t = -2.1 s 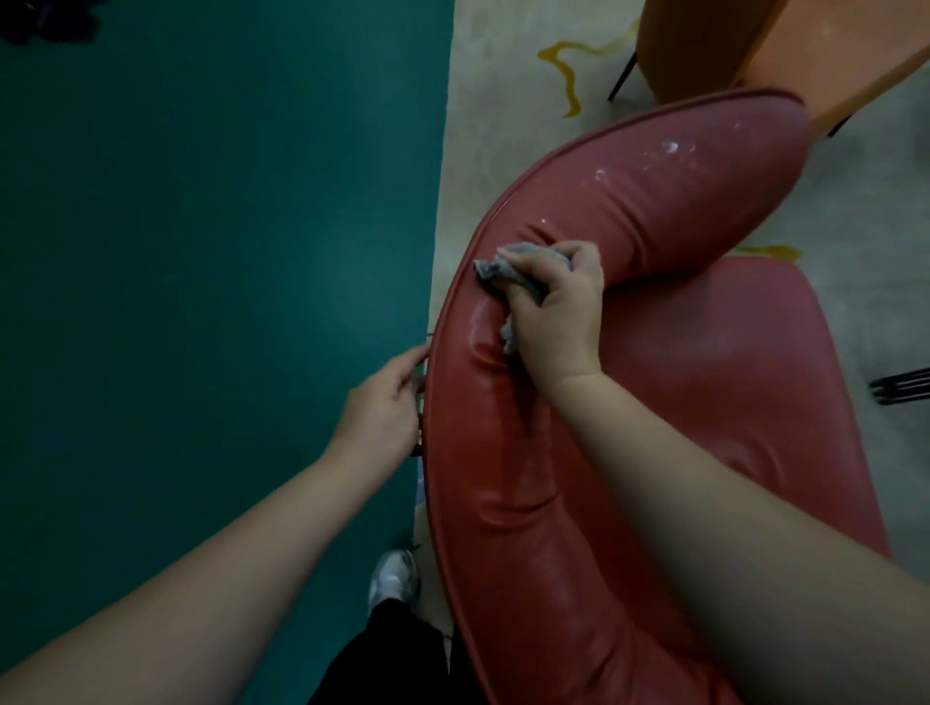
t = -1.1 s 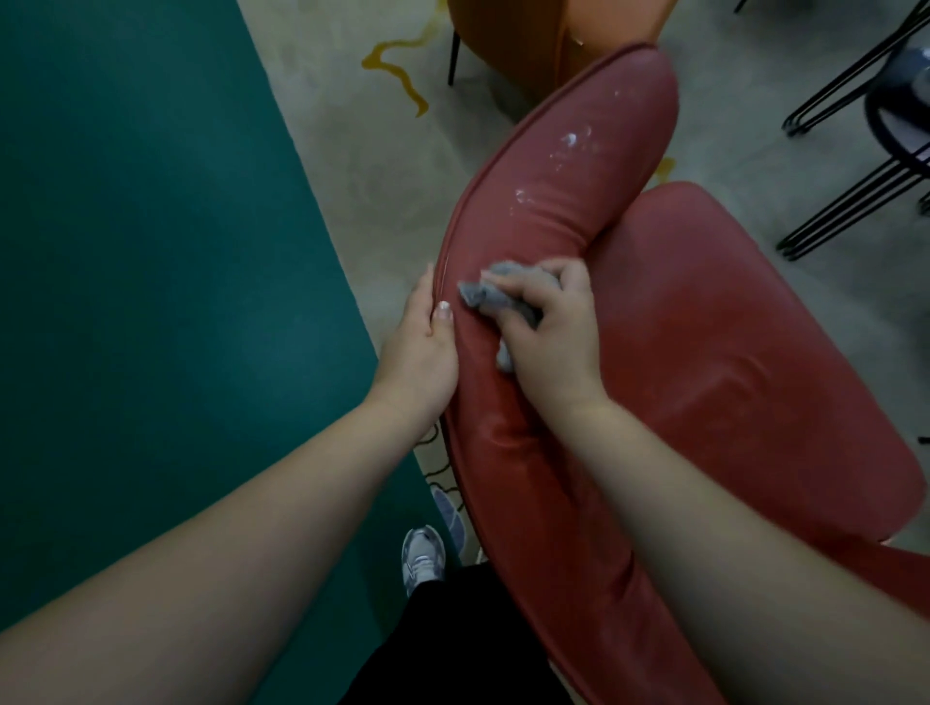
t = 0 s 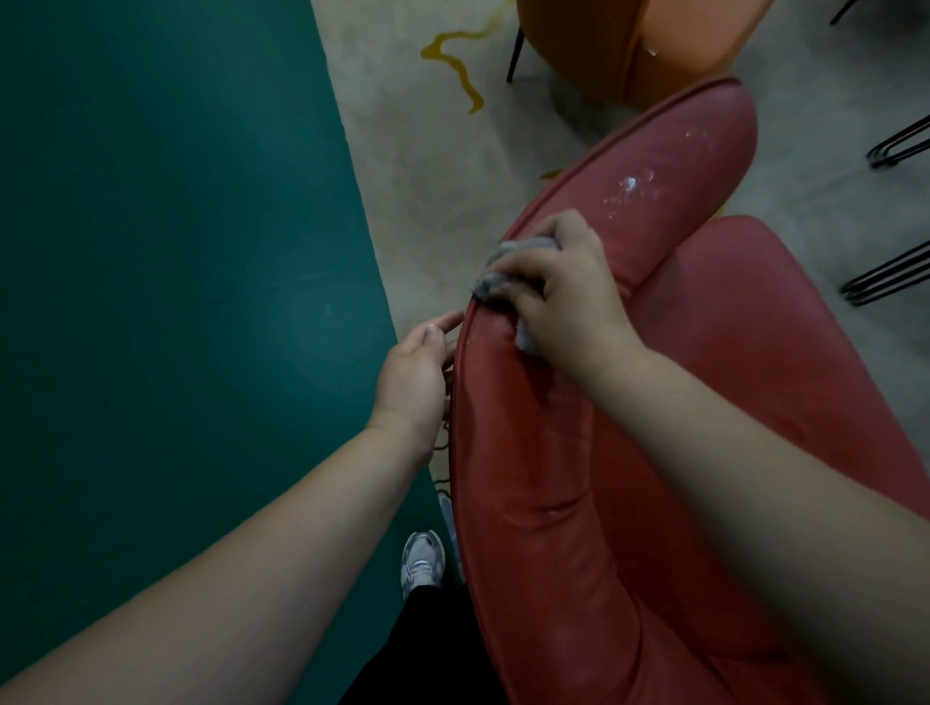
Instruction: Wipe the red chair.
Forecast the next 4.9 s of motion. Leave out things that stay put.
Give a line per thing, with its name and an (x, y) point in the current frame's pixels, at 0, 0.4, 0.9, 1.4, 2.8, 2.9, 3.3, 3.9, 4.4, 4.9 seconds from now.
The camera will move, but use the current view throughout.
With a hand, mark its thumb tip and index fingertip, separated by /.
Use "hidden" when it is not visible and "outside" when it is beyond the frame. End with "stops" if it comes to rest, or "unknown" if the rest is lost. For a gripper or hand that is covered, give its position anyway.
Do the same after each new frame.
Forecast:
crumpled grey cloth: (513, 273) (603, 216) (637, 191) (631, 198) (645, 163) (669, 139) (634, 158) (652, 124) (658, 172) (650, 275)
left hand: (434, 322)/(469, 313) (505, 234)/(514, 210) (543, 237)/(532, 178) (551, 236)/(528, 180) (553, 232)/(529, 177) (553, 230)/(530, 176) (549, 230)/(527, 176) (522, 232)/(513, 216) (514, 232)/(506, 234) (522, 235)/(508, 234)
right hand: (494, 285)/(493, 272) (590, 214)/(597, 190) (628, 186)/(645, 150) (612, 205)/(624, 163) (629, 173)/(633, 135) (660, 141)/(664, 111) (624, 170)/(621, 131) (647, 126)/(642, 101) (649, 176)/(647, 144) (640, 276)/(650, 241)

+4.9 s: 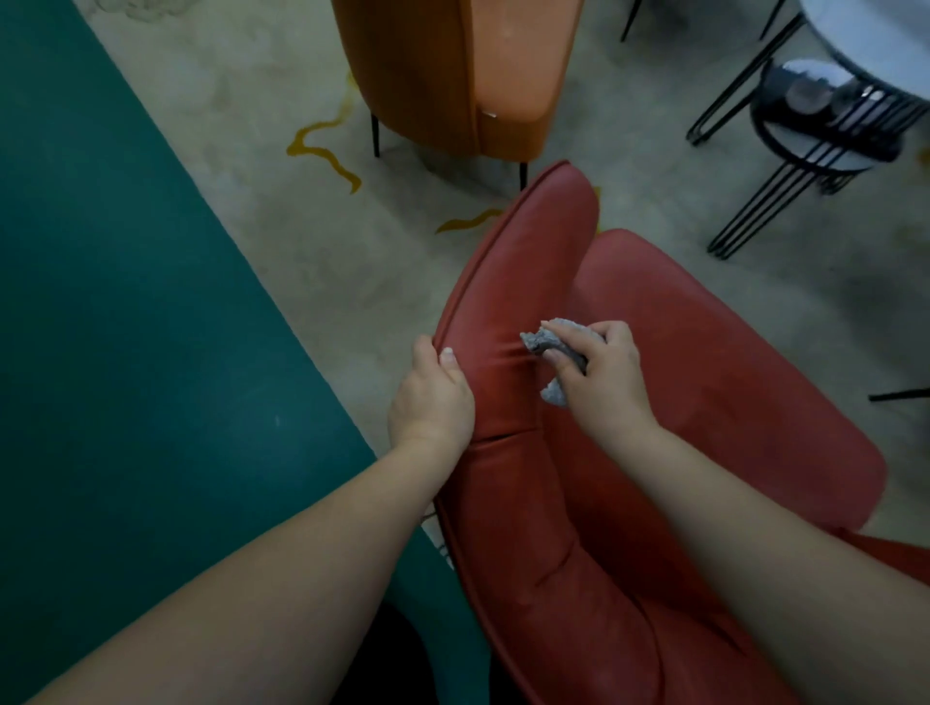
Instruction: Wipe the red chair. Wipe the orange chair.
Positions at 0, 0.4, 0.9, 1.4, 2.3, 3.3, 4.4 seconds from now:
crumpled grey cloth: (557, 347) (488, 314) (394, 244) (397, 122) outside outside outside
left hand: (445, 348)/(432, 344) (368, 332)/(370, 290) (254, 260)/(266, 224) (288, 132)/(299, 114) outside outside outside
right hand: (549, 351)/(546, 320) (479, 319)/(484, 284) (382, 245)/(389, 217) (387, 120)/(397, 103) outside outside outside

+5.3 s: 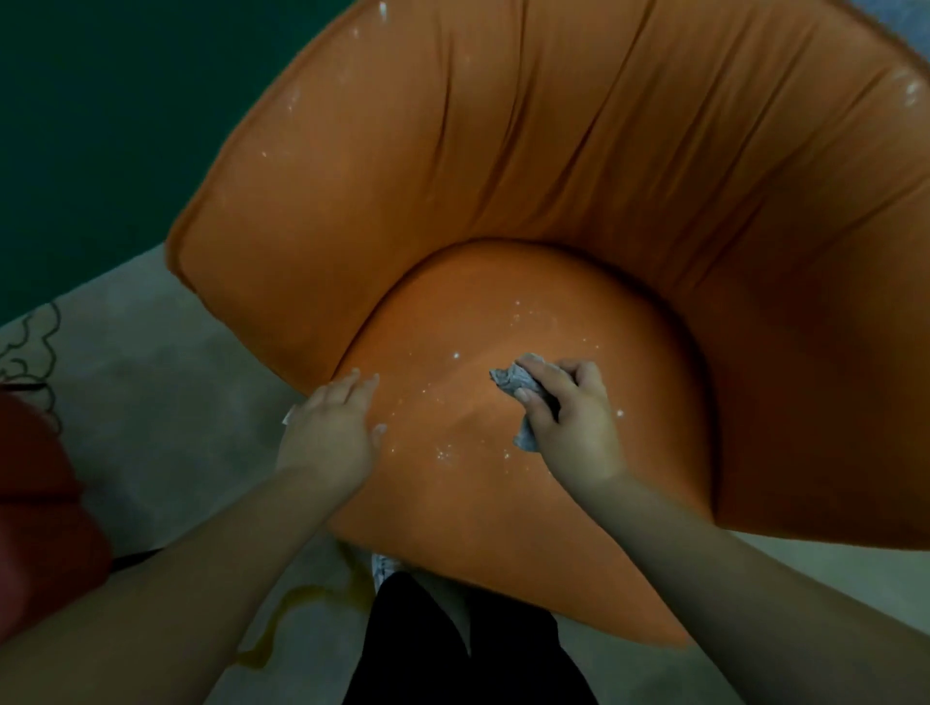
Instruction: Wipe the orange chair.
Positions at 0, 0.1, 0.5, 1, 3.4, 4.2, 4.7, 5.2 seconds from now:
crumpled grey cloth: (523, 390) (506, 379) (453, 322) (428, 320) (509, 392) (517, 327) (531, 288) (474, 295)
left hand: (383, 420)/(370, 368) (393, 411)/(384, 362) (390, 374)/(386, 341) (385, 376)/(378, 345) (430, 430)/(429, 396) (465, 359)/(459, 326) (459, 346)/(457, 317) (447, 345)/(436, 316)
right hand: (523, 387)/(522, 358) (505, 379)/(505, 353) (448, 323)/(451, 301) (425, 328)/(423, 307) (501, 391)/(513, 378) (511, 332)/(506, 319) (526, 289)/(540, 281) (472, 302)/(476, 299)

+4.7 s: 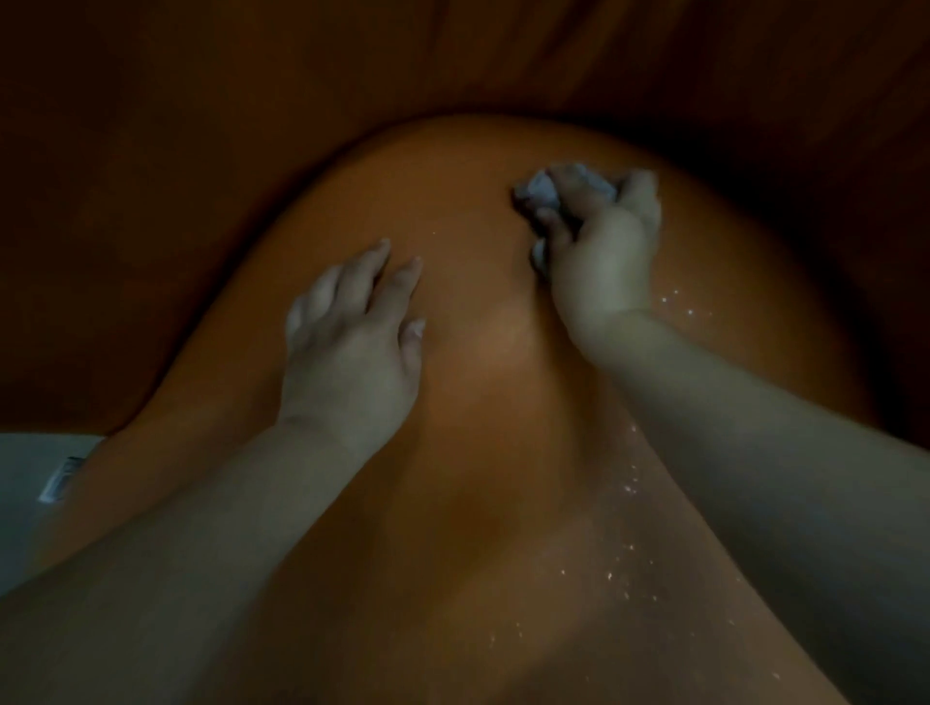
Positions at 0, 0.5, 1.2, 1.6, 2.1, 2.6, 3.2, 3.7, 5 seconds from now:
crumpled grey cloth: (558, 198) (440, 213) (642, 246) (721, 284) (646, 374) (637, 429) (718, 490) (579, 586) (583, 633)
left hand: (413, 323)/(408, 261) (388, 322)/(362, 262) (522, 338)/(505, 264) (554, 359)/(539, 279) (558, 404)/(548, 322) (540, 455)/(544, 376) (492, 482)/(508, 407) (453, 549)/(476, 469) (456, 604)/(490, 524)
right hand: (548, 200)/(578, 181) (438, 230)/(445, 220) (624, 259)/(638, 234) (698, 303)/(726, 262) (631, 390)/(636, 342) (631, 453)/(637, 407) (693, 504)/(723, 463) (550, 599)/(574, 551) (564, 653)/(584, 607)

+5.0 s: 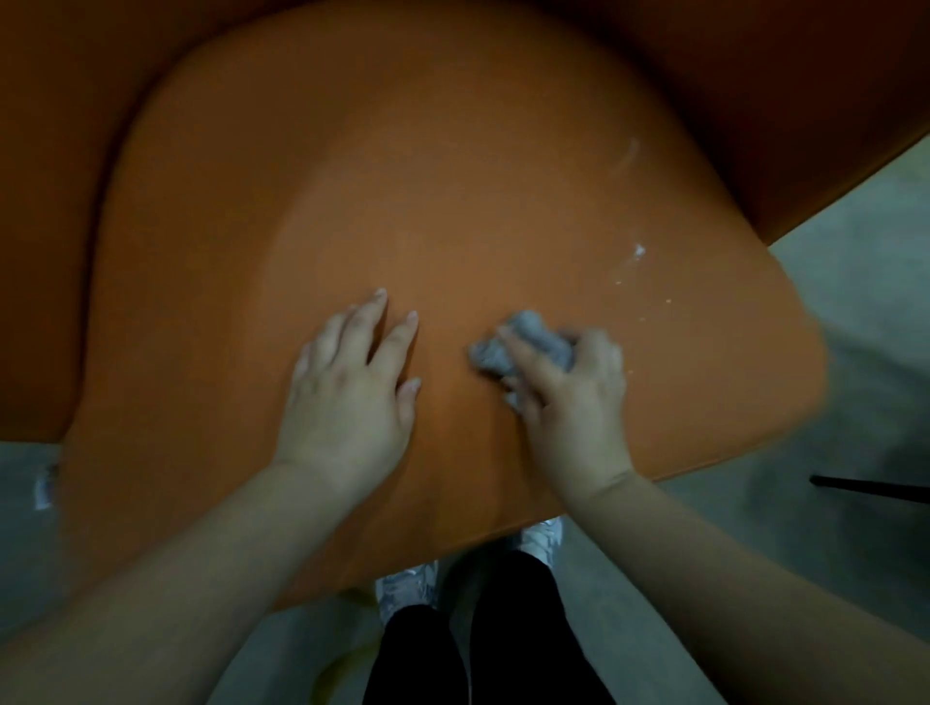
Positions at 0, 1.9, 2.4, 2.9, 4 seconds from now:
crumpled grey cloth: (519, 349) (702, 212) (607, 214) (509, 216) hidden
left hand: (412, 378)/(406, 310) (527, 230)/(513, 171) (534, 228)/(523, 169) (449, 283)/(445, 230) unknown
right hand: (518, 376)/(506, 326) (687, 218)/(706, 178) unknown

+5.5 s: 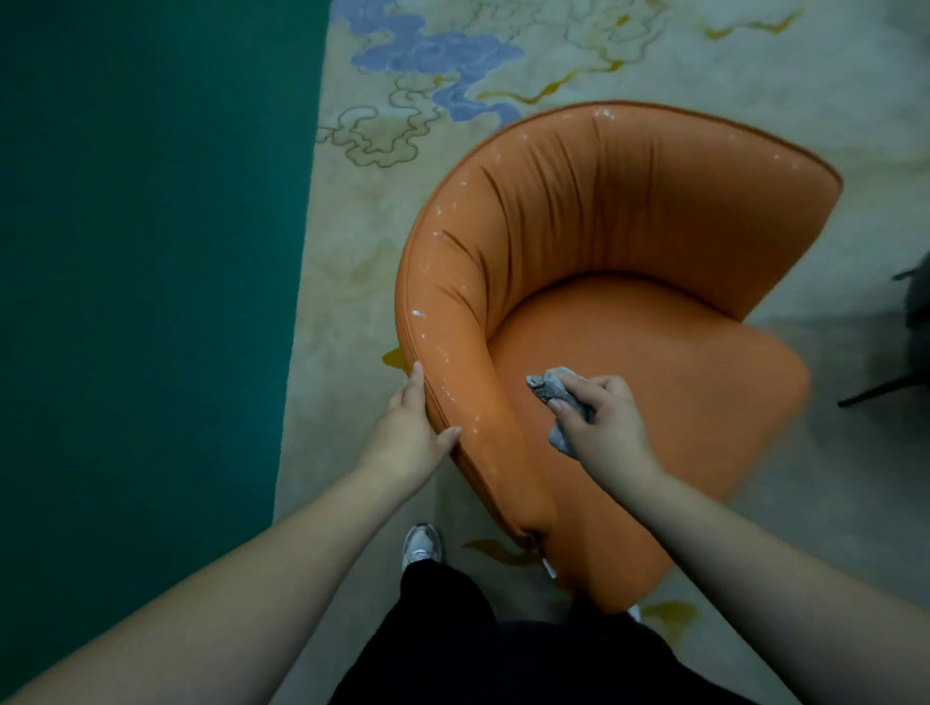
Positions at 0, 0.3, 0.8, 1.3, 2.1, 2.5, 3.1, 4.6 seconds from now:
crumpled grey cloth: (558, 394) (534, 420) (507, 465) (499, 455) (465, 407) (445, 367) (428, 320) (428, 290)
left hand: (460, 425)/(410, 359) (454, 424)/(413, 358) (445, 430)/(415, 356) (449, 407)/(398, 334) (419, 361)/(392, 309) (406, 328)/(383, 292) (405, 266)/(406, 237) (403, 260)/(415, 243)
right hand: (555, 403)/(554, 375) (529, 428)/(534, 402) (504, 483)/(503, 440) (491, 471)/(493, 429) (458, 424)/(450, 389) (438, 381)/(432, 348) (416, 332)/(418, 305) (414, 302)/(412, 282)

